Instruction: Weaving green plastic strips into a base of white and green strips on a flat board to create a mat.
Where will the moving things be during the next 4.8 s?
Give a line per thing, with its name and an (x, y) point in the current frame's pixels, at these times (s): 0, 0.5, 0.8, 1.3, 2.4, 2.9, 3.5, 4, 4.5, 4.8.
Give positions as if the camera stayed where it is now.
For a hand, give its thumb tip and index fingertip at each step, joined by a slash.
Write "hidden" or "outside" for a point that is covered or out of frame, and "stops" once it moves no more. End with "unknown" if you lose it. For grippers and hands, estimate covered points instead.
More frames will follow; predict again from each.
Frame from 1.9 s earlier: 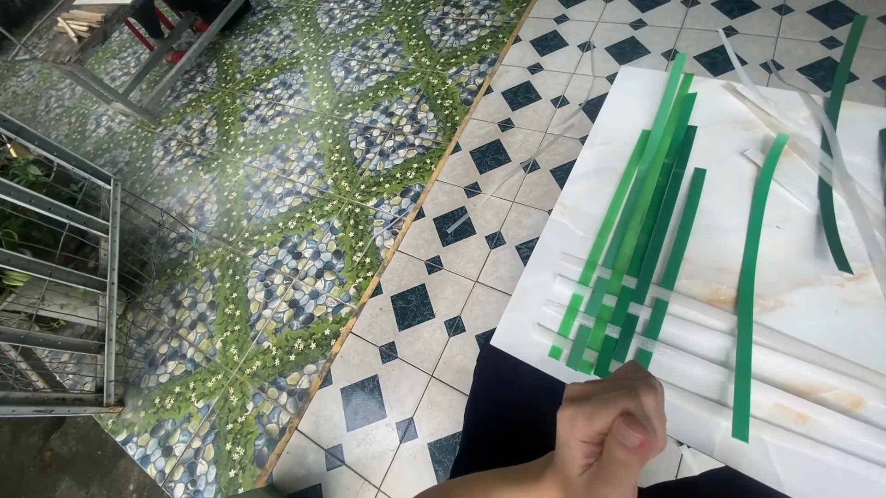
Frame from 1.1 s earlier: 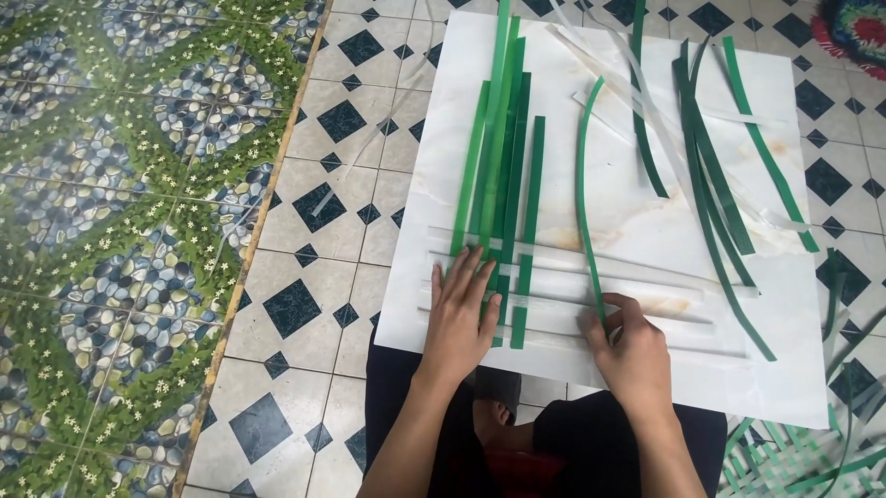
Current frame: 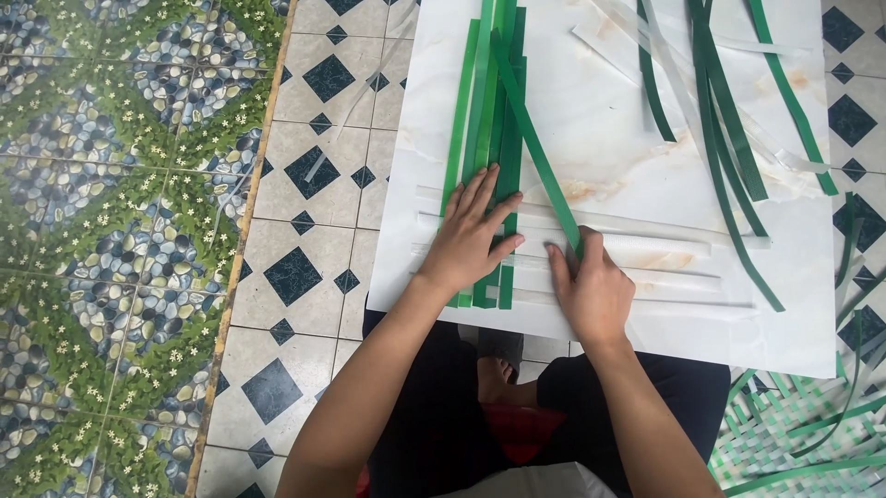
green plastic strip: (533, 142) (548, 143) (499, 116) (441, 183) (438, 249) (434, 246) (435, 222) (424, 224) (424, 236) (428, 220)
light green plastic strip: (457, 145) (457, 145) (457, 145) (457, 145) (457, 145) (457, 145) (406, 172) (416, 165) (410, 167) (404, 174)
left hand: (522, 237)/(522, 199) (509, 225)/(516, 199) (487, 251)/(500, 231) (491, 283)/(495, 244) (443, 302)/(486, 243) (441, 288)/(479, 246) (442, 306)/(456, 195) (446, 305)/(433, 174) (447, 302)/(405, 182) (446, 304)/(401, 192)
right hand: (553, 251)/(581, 239) (552, 254)/(587, 240) (534, 279)/(574, 257) (518, 280)/(529, 266) (528, 315)/(518, 259) (525, 300)/(515, 263) (527, 299)/(518, 264) (527, 303)/(518, 269) (529, 301)/(523, 256) (529, 281)/(530, 241)

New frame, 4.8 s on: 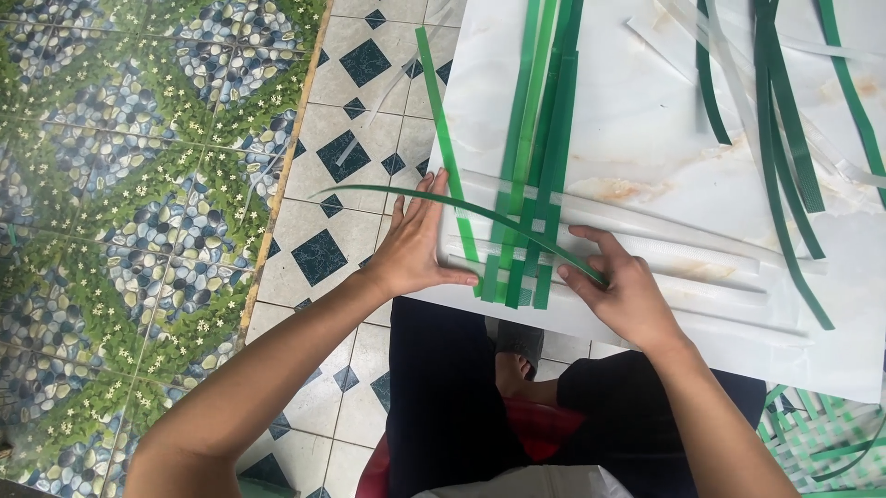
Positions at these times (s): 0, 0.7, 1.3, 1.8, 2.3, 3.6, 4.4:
green plastic strip: (468, 206) (467, 100) (463, 111) (446, 114) (545, 79) (511, 205) (494, 200)
light green plastic strip: (448, 158) (444, 149) (442, 147) (463, 141) (495, 145) (506, 141) (503, 142)
left hand: (480, 291)/(444, 176) (483, 288)/(445, 170) (487, 290)/(447, 174) (488, 292)/(460, 168) (485, 292)/(489, 166) (485, 224)/(500, 191) (499, 232)/(508, 207)
right hand: (567, 274)/(571, 234) (509, 196)/(552, 169) (493, 180)/(540, 154) (490, 184)/(535, 153) (552, 171)/(551, 153) (593, 272)/(601, 261) (569, 282)/(585, 190)

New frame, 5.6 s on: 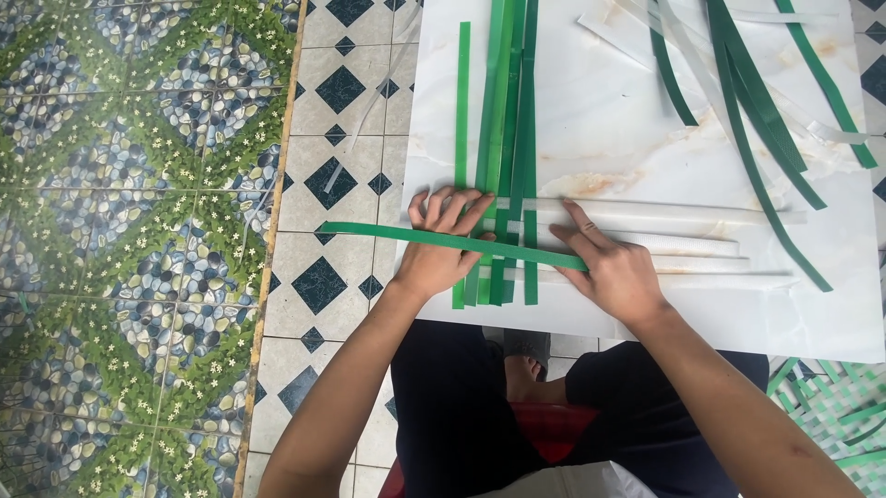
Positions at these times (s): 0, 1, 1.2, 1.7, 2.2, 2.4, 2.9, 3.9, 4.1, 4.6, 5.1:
green plastic strip: (454, 242) (453, 161) (682, 114) (580, 131) (531, 140) (531, 143) (533, 137) (498, 165) (501, 156) stops
left hand: (490, 238)/(492, 197) (537, 280)/(542, 218) (538, 286)/(543, 230) (515, 275)/(532, 223) (514, 292)/(526, 219) (520, 291)/(526, 219) (527, 293)/(526, 216) (524, 290)/(524, 221) (527, 290)/(527, 220) (458, 310)/(460, 217) (460, 312)/(477, 191)
right hand: (553, 263)/(555, 231) (582, 254)/(582, 228) (665, 244)/(604, 258) (578, 265)/(566, 261) (544, 290)/(557, 271) (542, 284)/(558, 268) (539, 281)/(565, 265) (539, 279)/(543, 239) stops

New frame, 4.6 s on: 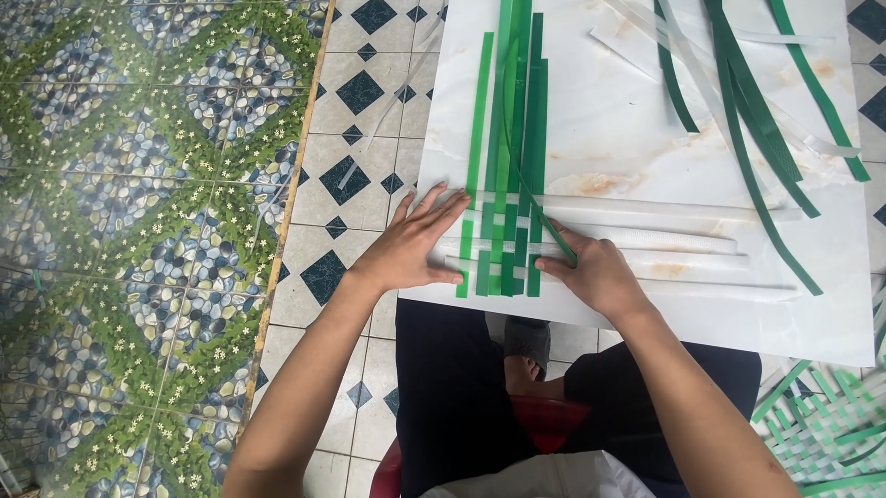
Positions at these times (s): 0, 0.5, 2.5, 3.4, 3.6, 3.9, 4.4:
green plastic strip: (509, 145) (508, 148) hidden (717, 50) (649, 61) (651, 72) (573, 105)
left hand: (464, 287)/(471, 200) (466, 289)/(488, 175) (555, 292)/(536, 210) (543, 264)/(530, 204) (546, 268)/(531, 203) (541, 254)/(532, 206) (540, 255)/(533, 207)
right hand: (543, 264)/(553, 227) (543, 263)/(551, 226) outside/(814, 440) (633, 130)/(622, 136) (584, 165)/(592, 153) (590, 184)/(593, 176) (570, 199)/(575, 174)

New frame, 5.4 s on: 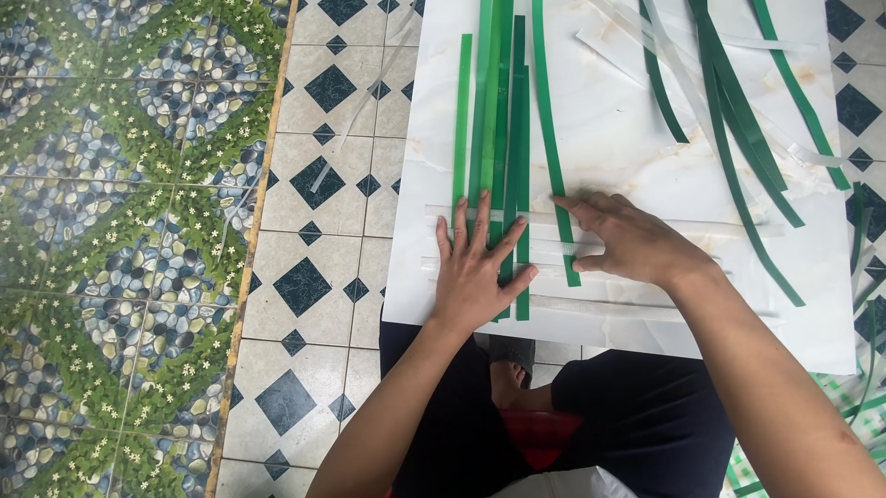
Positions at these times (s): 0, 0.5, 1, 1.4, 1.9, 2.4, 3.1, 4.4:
green plastic strip: (548, 131) (562, 145) (553, 152) (546, 153) (537, 159) (564, 155) (539, 158) (543, 180)
left hand: (536, 271)/(527, 222) (538, 271)/(529, 221) (539, 273)/(530, 223) (539, 274)/(529, 222) (539, 273)/(530, 222) (539, 274)/(530, 225) (550, 290)/(531, 223) (545, 261)/(527, 200)
right hand: (579, 271)/(564, 207) (566, 287)/(563, 226) (556, 307)/(558, 246) (546, 290)/(549, 242) (563, 254)/(545, 228) (543, 255)/(554, 219) (536, 239)/(536, 217) (536, 61)/(534, 26)

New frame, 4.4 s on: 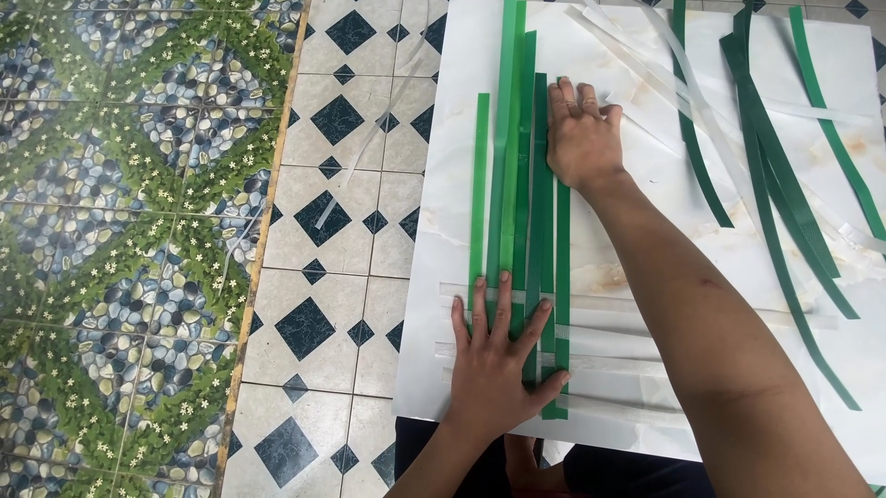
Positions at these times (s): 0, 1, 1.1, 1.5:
left hand: (571, 369)/(552, 301) (565, 387)/(553, 316) (566, 388)/(553, 317) (571, 391)/(550, 315)
right hand: (558, 125)/(556, 87) (557, 191)/(577, 181) (563, 189)/(580, 181) (575, 190)/(570, 190)

